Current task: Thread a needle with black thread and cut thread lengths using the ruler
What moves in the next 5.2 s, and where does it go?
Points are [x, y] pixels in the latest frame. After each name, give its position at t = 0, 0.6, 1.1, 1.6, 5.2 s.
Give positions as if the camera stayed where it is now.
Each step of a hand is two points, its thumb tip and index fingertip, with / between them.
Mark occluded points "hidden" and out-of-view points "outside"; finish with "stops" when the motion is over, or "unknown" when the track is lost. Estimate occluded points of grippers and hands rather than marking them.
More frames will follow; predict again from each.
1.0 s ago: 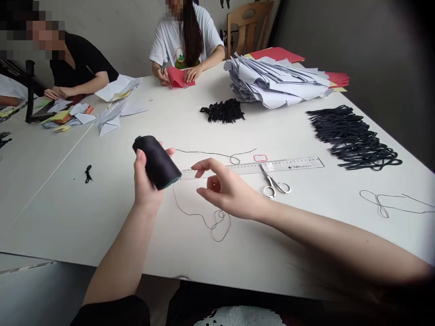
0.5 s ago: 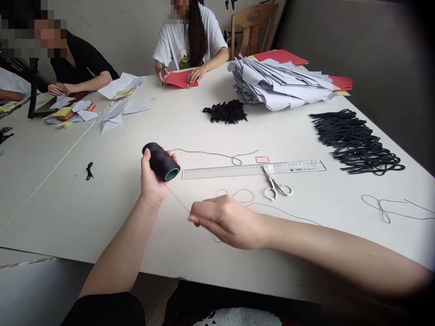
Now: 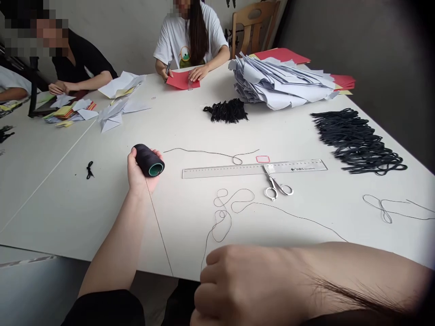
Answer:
black thread spool: [148, 160] [183, 176] [187, 175] [171, 169] hidden
long looped black thread: [223, 216] [210, 230] [210, 229] [210, 221] hidden
left hand: [134, 147]/[144, 148] [158, 168]/[182, 153] [167, 158]/[191, 158] [166, 148]/[177, 159] unknown
right hand: outside/[212, 323] [191, 211]/[185, 202] [188, 214]/[186, 190] [198, 182]/[205, 204] [262, 148]/[262, 147]

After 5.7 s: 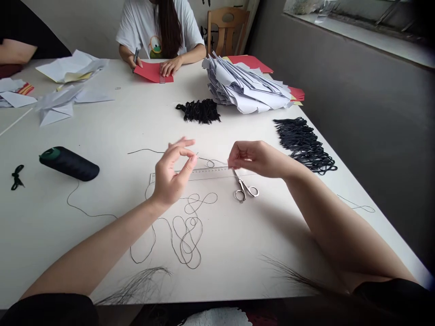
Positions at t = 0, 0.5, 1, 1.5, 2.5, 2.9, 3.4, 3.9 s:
cut length of black thread: [158, 151] [179, 155] stops
left hand: [196, 157]/[195, 161] [212, 180]/[208, 186] [204, 175]/[200, 183] [206, 177]/[203, 185] [207, 177]/[206, 184] stops
right hand: [230, 165]/[232, 166] [214, 186]/[214, 182] [212, 166]/[213, 176] [209, 178]/[213, 184] [207, 175]/[208, 181] [206, 175]/[207, 181] [208, 176]/[209, 182] [209, 172]/[208, 181]

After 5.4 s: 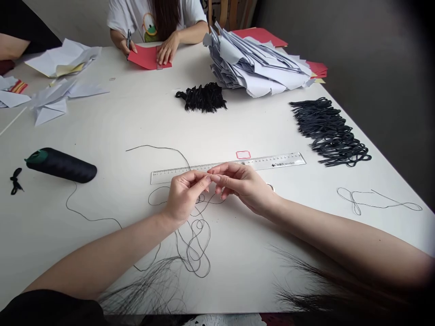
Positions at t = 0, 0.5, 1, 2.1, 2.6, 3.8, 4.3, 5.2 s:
cut length of black thread: [178, 151] [177, 152] [179, 151] [241, 153] [229, 168] [242, 158] [232, 183] [252, 133]
long looped black thread: [195, 239] [194, 239] [195, 239] [196, 242] [196, 242] [195, 247] stops
left hand: [211, 176]/[213, 181] [213, 176]/[214, 183] [214, 175]/[215, 183] [220, 183]/[215, 189] [216, 180]/[212, 186] [218, 205]/[220, 204] [229, 177]/[227, 172] [223, 183]/[215, 190]
right hand: [211, 177]/[210, 176] [213, 172]/[211, 178] [214, 168]/[218, 176] [288, 99]/[294, 106] [234, 151]/[224, 151] [261, 114]/[267, 121] [230, 167]/[228, 171] [265, 110]/[273, 116]

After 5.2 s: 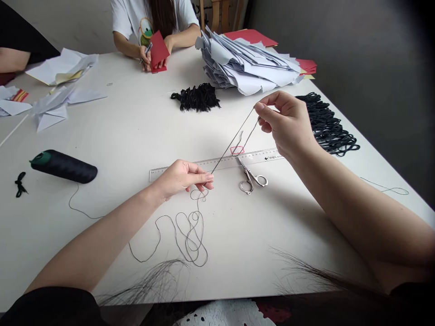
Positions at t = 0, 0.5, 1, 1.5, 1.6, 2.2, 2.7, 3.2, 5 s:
cut length of black thread: [241, 128] [238, 132] [235, 142] [230, 142] [229, 142] [228, 142] [228, 142] [228, 141] [182, 157]
small silver scissors: [249, 177] [249, 177] [247, 180] [247, 183] [239, 181] [228, 187] [228, 186] [244, 182] [247, 186]
left hand: [217, 176]/[210, 184] [214, 173]/[209, 180] [211, 164]/[209, 171] [210, 164]/[208, 171] [211, 165]/[209, 172] [213, 169]/[213, 176] stops
right hand: [252, 105]/[260, 111] [251, 118]/[251, 117] [251, 187]/[259, 190] [253, 192]/[253, 191] [238, 199]/[259, 192] [224, 204]/[247, 192] [224, 202]/[247, 192] [251, 190]/[252, 187] [203, 145]/[203, 149]

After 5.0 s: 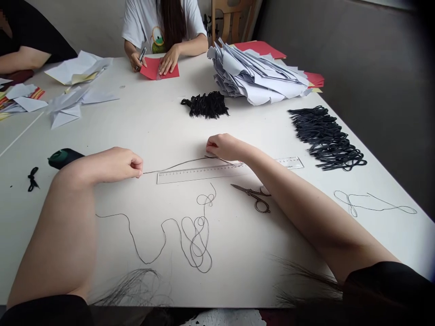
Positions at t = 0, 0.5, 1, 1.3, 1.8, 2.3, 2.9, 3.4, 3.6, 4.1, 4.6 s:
cut length of black thread: [190, 161] [191, 162] [190, 156] [193, 156] [193, 177] [187, 180] [187, 162] stops
right hand: [211, 151]/[210, 155] [208, 156]/[209, 157] [220, 104]/[231, 104] [189, 136]/[196, 128] [196, 144]/[203, 142] [211, 182]/[211, 184] [225, 165]/[227, 171] [224, 166]/[225, 172] [224, 165]/[225, 171] [224, 163]/[220, 172] [221, 171]/[219, 176]

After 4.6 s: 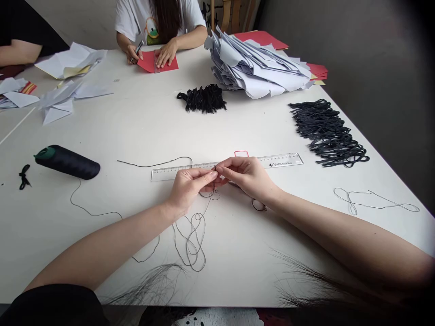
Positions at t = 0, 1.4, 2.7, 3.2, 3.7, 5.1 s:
cut length of black thread: [181, 158] [181, 157] [181, 157] [182, 158] [235, 160] [237, 161]
long looped black thread: [191, 237] [191, 237] [191, 237] [193, 238] [195, 244] [200, 229]
left hand: [220, 171]/[222, 174] [220, 172]/[221, 176] [221, 172]/[221, 177] [223, 173]/[225, 178] [225, 179]/[225, 182] [227, 181]/[222, 186]
right hand: [215, 168]/[214, 173] [216, 168]/[217, 174] [214, 169]/[214, 174] [217, 167]/[220, 173] [269, 106]/[270, 113] [267, 120]/[278, 123]

